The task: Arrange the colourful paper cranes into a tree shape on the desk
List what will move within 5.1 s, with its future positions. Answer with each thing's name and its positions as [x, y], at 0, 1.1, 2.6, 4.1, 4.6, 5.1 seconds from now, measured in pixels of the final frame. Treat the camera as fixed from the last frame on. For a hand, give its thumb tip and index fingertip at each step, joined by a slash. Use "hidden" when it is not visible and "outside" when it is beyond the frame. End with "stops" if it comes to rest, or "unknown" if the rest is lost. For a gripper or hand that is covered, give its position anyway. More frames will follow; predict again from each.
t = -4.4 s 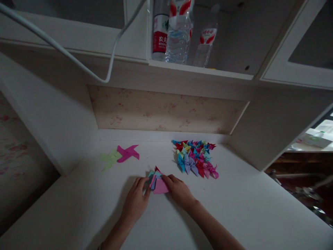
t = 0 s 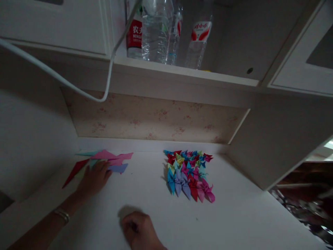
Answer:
bunch of blue and lavender paper cranes: [178, 183] [180, 186] [164, 178] [119, 177] [93, 171] [93, 171]
bunch of red and pink paper cranes: [201, 190] [200, 189] [178, 178] [151, 199] [129, 203] [109, 154]
left hand: [112, 174]/[114, 168] [178, 187]/[175, 179] [174, 192]/[175, 180] [117, 172]/[120, 174] [86, 187]/[90, 183] [92, 201]/[97, 203]
right hand: [127, 231]/[119, 230] [203, 178]/[204, 176] [178, 186]/[177, 174] [152, 197]/[150, 205] [127, 200]/[124, 205] [104, 152]/[104, 150]

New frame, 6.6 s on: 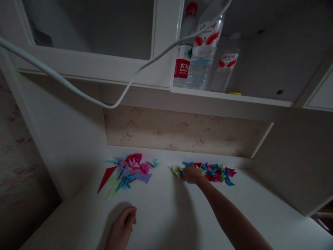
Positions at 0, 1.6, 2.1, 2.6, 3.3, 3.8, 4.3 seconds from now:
bunch of yellow, blue and red paper cranes: hidden [155, 174] [146, 160] [150, 176] [149, 171] [144, 167] [144, 167]
left hand: [137, 210]/[137, 211] [136, 216]/[140, 220] [136, 215]/[141, 217] [137, 216]/[141, 219] stops

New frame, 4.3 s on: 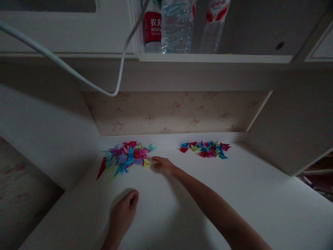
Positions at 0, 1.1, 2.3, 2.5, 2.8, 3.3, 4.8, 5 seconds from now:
bunch of magenta, lime and blue paper cranes: [214, 152] hidden [119, 151] [105, 156] [109, 158] stops
bunch of red, blue and lime paper cranes: [188, 147] [188, 147] [188, 147] [188, 147] [188, 147] hidden [137, 154] [137, 154]

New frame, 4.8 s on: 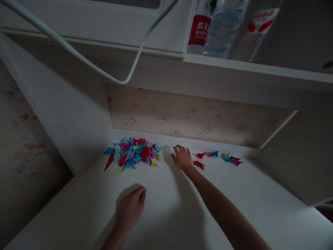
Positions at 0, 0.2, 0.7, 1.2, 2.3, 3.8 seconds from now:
bunch of pink, lavender and blue paper cranes: [208, 154] [208, 154] [208, 153] [199, 153] [160, 163] [160, 163]
red paper crane: [199, 165] hidden hidden hidden [200, 165] [147, 161]
bunch of green, blue and crimson paper cranes: [231, 159] [231, 159] [231, 159] [231, 159] [231, 159] [225, 155]
left hand: [144, 193]/[146, 195] [144, 192]/[147, 194] [144, 192]/[146, 193] [145, 194]/[148, 196] [147, 197]/[150, 198] [157, 187]/[160, 183]
right hand: [173, 155]/[173, 148] [190, 160]/[192, 152] [200, 155]/[202, 151] [194, 156]/[195, 158] [200, 166]/[199, 163] [222, 156]/[225, 155]

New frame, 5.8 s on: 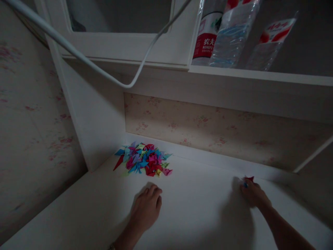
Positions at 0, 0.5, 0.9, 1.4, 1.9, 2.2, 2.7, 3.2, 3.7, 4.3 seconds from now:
bunch of green, blue and crimson paper cranes: [248, 182] [248, 180] [237, 175] [152, 145] stops
left hand: [159, 197]/[163, 195] [159, 196]/[163, 194] [159, 197]/[162, 195] [157, 197]/[161, 196] [158, 196]/[163, 191] [157, 197]/[162, 192] [159, 196]/[164, 195] [191, 214]/[195, 220] [198, 249]/[201, 242] outside/[203, 239]
right hand: [242, 184]/[244, 180] [242, 181]/[243, 180] [236, 176]/[235, 179] [155, 153]/[153, 141] [139, 159]/[140, 148] [140, 154]/[142, 145] [193, 205]/[186, 205] [189, 226]/[183, 240] outside/[173, 249] outside/[171, 248]

